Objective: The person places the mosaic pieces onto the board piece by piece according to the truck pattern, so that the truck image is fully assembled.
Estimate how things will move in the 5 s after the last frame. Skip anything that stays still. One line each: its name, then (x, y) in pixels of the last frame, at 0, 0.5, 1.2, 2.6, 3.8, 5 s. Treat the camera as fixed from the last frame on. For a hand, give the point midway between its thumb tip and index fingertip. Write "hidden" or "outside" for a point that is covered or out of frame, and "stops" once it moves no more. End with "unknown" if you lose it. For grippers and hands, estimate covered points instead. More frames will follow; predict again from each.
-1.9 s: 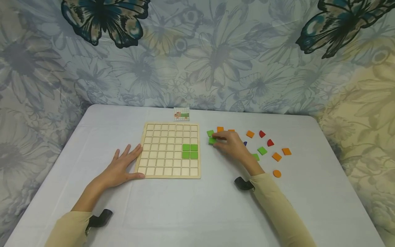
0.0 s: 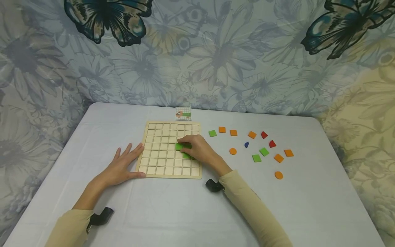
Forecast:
green square tile: (212, 133) (212, 133) (212, 133) (213, 133) (210, 135) (197, 137)
right hand: (184, 147) (184, 147) (184, 147) (217, 132) (217, 133) (202, 137)

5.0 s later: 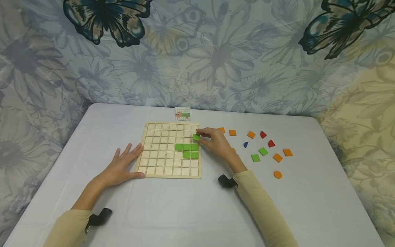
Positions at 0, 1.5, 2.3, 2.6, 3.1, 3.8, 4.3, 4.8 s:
green square tile: (196, 137) (172, 147) stops
right hand: (201, 137) (177, 145) (175, 147) (182, 145) (195, 142) (215, 143) (232, 145) (249, 145)

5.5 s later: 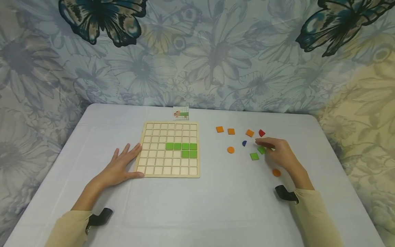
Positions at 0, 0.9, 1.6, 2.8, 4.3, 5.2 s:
green square tile: (262, 150) (262, 150) (255, 145) (232, 145) (206, 145) (191, 150)
right hand: (267, 146) (269, 150) (262, 146) (238, 145) (211, 145) (196, 150)

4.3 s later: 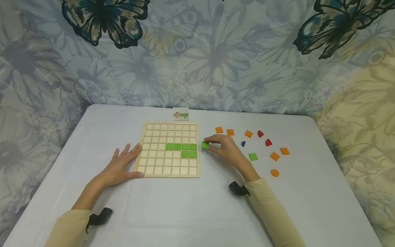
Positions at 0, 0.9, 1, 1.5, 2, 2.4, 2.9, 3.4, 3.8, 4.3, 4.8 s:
green square tile: (206, 145) (191, 150) (189, 151) (181, 153) (177, 154) stops
right hand: (211, 145) (195, 150) (194, 151) (186, 153) (181, 154) (182, 154) (182, 154) (194, 150) (206, 147) (222, 148) (240, 148)

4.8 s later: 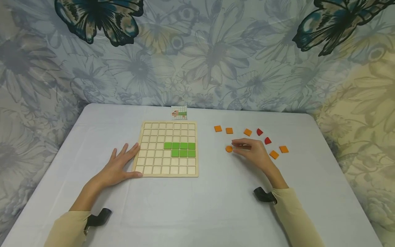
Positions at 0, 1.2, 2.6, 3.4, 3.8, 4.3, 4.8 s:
green square tile: hidden (252, 155) (236, 153) (219, 151) (211, 151) (202, 149) (190, 152)
right hand: (239, 147) (259, 156) (244, 154) (226, 152) (217, 152) (208, 150) (196, 152)

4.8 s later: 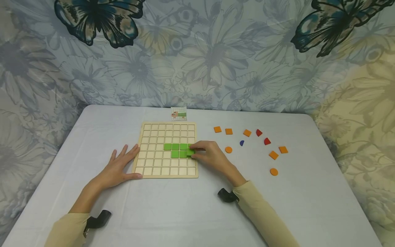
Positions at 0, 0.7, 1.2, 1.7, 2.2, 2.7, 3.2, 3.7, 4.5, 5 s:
green square tile: (190, 153) (176, 151) (167, 152) stops
right hand: (196, 153) (180, 151) (171, 152) (170, 154) (170, 154) (186, 147) (204, 142) (218, 135) (234, 130) (235, 131)

